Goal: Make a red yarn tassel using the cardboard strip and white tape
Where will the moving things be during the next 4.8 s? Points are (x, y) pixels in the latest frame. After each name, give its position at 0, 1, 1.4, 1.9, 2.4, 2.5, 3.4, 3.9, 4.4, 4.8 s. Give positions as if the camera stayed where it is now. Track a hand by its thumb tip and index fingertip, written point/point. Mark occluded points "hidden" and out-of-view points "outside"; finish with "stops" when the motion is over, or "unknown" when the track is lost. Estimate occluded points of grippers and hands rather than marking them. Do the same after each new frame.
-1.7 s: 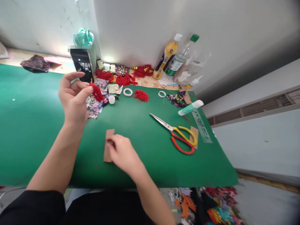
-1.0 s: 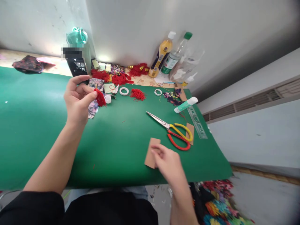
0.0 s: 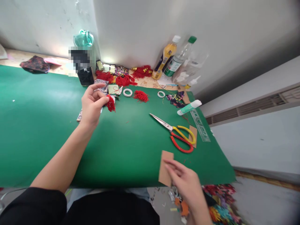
red yarn tassel: (111, 104) (114, 106) (118, 108) (126, 110) (131, 115) (131, 115) (133, 121) (133, 120) (133, 122) (133, 118)
brown cardboard strip: (166, 168) (138, 132) (214, 187) (198, 160) (163, 145) (166, 136) stops
left hand: (110, 98)/(104, 86) (115, 100)/(110, 89) (120, 104)/(117, 94) (127, 108)/(124, 97) (131, 112)/(129, 100) (132, 113)/(130, 100) (136, 117)/(133, 107) (133, 117)/(130, 112) (133, 118)/(130, 114) (132, 116)/(129, 115)
right hand: (166, 164)/(162, 161) (139, 130)/(136, 128) (211, 179)/(208, 180) (193, 154)/(203, 149) (161, 133)/(159, 127) (152, 125)/(148, 121) (135, 113)/(135, 115) (133, 113)/(134, 116) (133, 114)/(135, 117) (134, 112)/(134, 115)

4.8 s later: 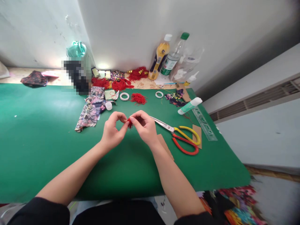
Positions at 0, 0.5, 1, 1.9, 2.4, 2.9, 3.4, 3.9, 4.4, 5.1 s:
left hand: (128, 122)/(125, 121) (130, 122)/(126, 117) (131, 123)/(127, 116) (132, 124)/(129, 117) (132, 122)/(127, 115) (131, 123)/(127, 114) (131, 124)/(128, 114) (131, 124)/(128, 112) (130, 125)/(128, 114) (130, 118)/(131, 116)

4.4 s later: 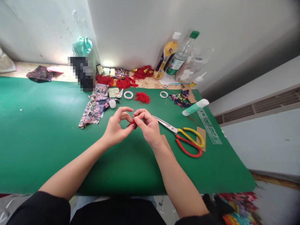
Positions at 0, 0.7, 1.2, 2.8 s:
left hand: (134, 124)/(133, 112) (135, 117)/(136, 115) (141, 121)/(138, 131) (135, 130)/(130, 133)

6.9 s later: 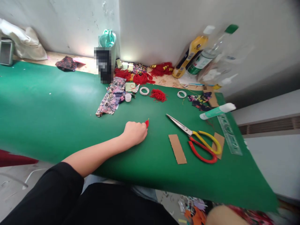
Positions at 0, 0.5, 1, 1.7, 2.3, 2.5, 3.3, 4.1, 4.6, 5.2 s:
scissors with red and yellow handles: (193, 135) (193, 134) (203, 131) stops
thin white tape roll: (182, 94) (182, 94) (182, 94) (182, 94) (182, 94) (182, 93) (156, 106) (150, 107) (151, 109) (149, 110)
left hand: (146, 129)/(141, 129) (145, 129)/(141, 129) (146, 127)/(140, 129) (148, 130)/(141, 128) (147, 129)/(141, 128) (148, 131)/(142, 128) (146, 114)/(148, 104) (146, 113)/(151, 114) (146, 114)/(149, 117) (146, 113)/(147, 116)

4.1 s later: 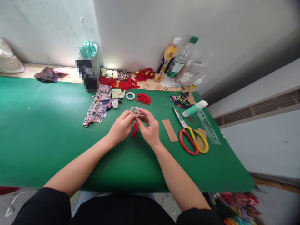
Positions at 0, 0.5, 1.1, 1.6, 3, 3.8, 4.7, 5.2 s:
thin white tape roll: (135, 112) (136, 114) (134, 115) (133, 116) (133, 116) (125, 106) (127, 110) (127, 109)
short piece of white tape: hidden hidden hidden hidden (134, 120) (145, 106) (142, 107) (142, 106)
left hand: (133, 118)/(138, 119) (133, 119)/(137, 122) (133, 118)/(135, 121) (131, 118)/(133, 121) (133, 116)/(131, 120) (129, 111)/(123, 111) (127, 110)/(124, 115) (128, 110)/(127, 113)
right hand: (136, 118)/(137, 109) (136, 119)/(140, 120) (139, 116)/(139, 116) (140, 116)/(138, 115) (138, 122)/(133, 122) (133, 122)/(143, 108) (136, 124)/(140, 109) (136, 124)/(140, 110)

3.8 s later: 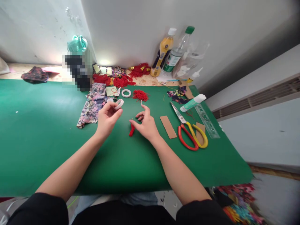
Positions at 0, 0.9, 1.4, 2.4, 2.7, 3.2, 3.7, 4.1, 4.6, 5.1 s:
red yarn tassel: (132, 129) (133, 128) (134, 128) (132, 121) (131, 121) (131, 122) (132, 124) (136, 119) stops
thin white tape roll: (119, 104) (122, 108) (122, 108) (122, 117) stops
left hand: (125, 109)/(119, 109) (122, 108)/(120, 114) (123, 108)/(123, 112) (133, 118)/(134, 117) (134, 117)/(133, 116) (133, 117)/(132, 118) (137, 117)/(141, 114) (138, 118)/(139, 126) stops
right hand: (130, 121)/(140, 105) (133, 122)/(137, 107) (133, 122)/(137, 107) (132, 120)/(139, 104) (131, 121)/(138, 105) (134, 117)/(139, 106) (134, 118)/(136, 107) (140, 115)/(143, 105) stops

